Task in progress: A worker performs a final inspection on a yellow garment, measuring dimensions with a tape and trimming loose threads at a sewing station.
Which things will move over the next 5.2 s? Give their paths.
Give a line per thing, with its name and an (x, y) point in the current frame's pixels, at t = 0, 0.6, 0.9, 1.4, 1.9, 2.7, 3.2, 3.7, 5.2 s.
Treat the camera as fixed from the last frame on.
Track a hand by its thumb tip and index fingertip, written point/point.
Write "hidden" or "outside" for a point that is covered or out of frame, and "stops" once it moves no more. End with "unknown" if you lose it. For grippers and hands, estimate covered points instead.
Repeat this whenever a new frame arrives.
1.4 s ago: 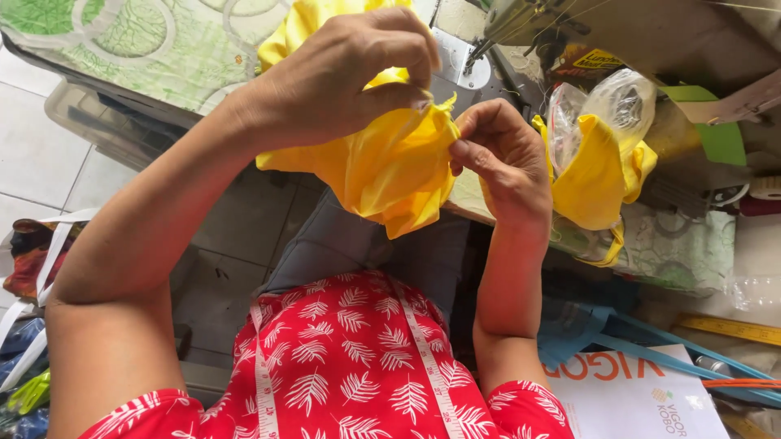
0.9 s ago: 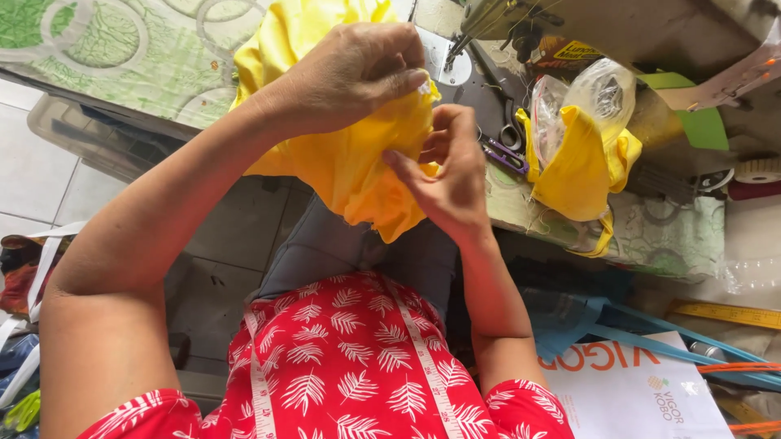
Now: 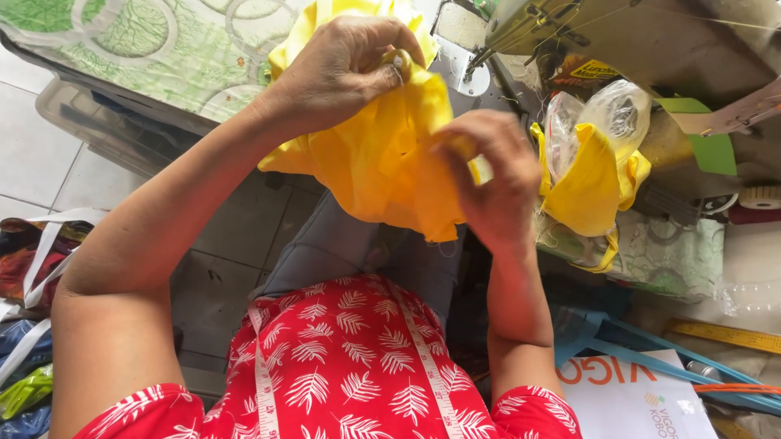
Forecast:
yellow garment: (372, 132) (366, 134) (364, 135) (356, 125) (360, 127) (364, 134) (358, 129) (361, 130) (351, 129)
left hand: (402, 68)/(418, 73) (392, 97)/(388, 107) (380, 103)/(397, 107) (401, 102)/(398, 92) (390, 117)/(399, 107) (372, 116)/(375, 112) (394, 141)/(393, 110) (392, 143)/(401, 134) (408, 164)/(412, 141)
right hand: (450, 134)/(450, 132) (433, 117)/(436, 115) (433, 121)/(438, 119) (431, 130)/(437, 127) (434, 133)/(439, 128) (422, 157)/(423, 152) (433, 142)/(433, 132) (436, 143)/(445, 130) (436, 162)/(447, 164)

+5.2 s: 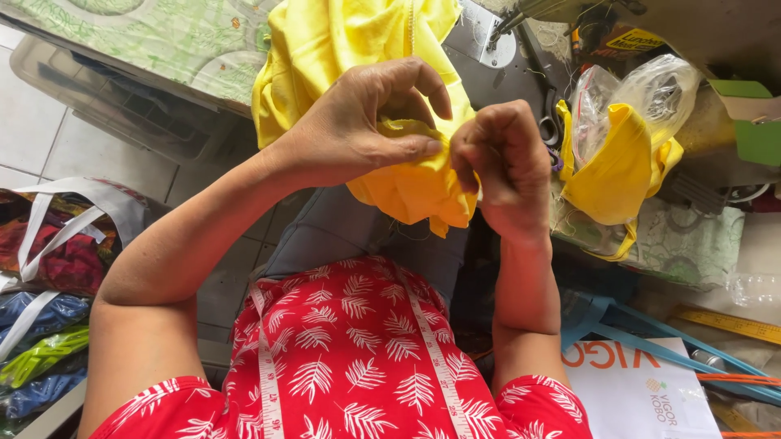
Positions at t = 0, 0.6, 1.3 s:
yellow garment: (372, 104) (393, 110) (380, 116)
left hand: (437, 146)/(444, 119) (408, 110)/(414, 90) (457, 55)/(455, 52)
right hand: (468, 144)/(481, 147) (572, 186)/(554, 165) (448, 154)/(454, 146)

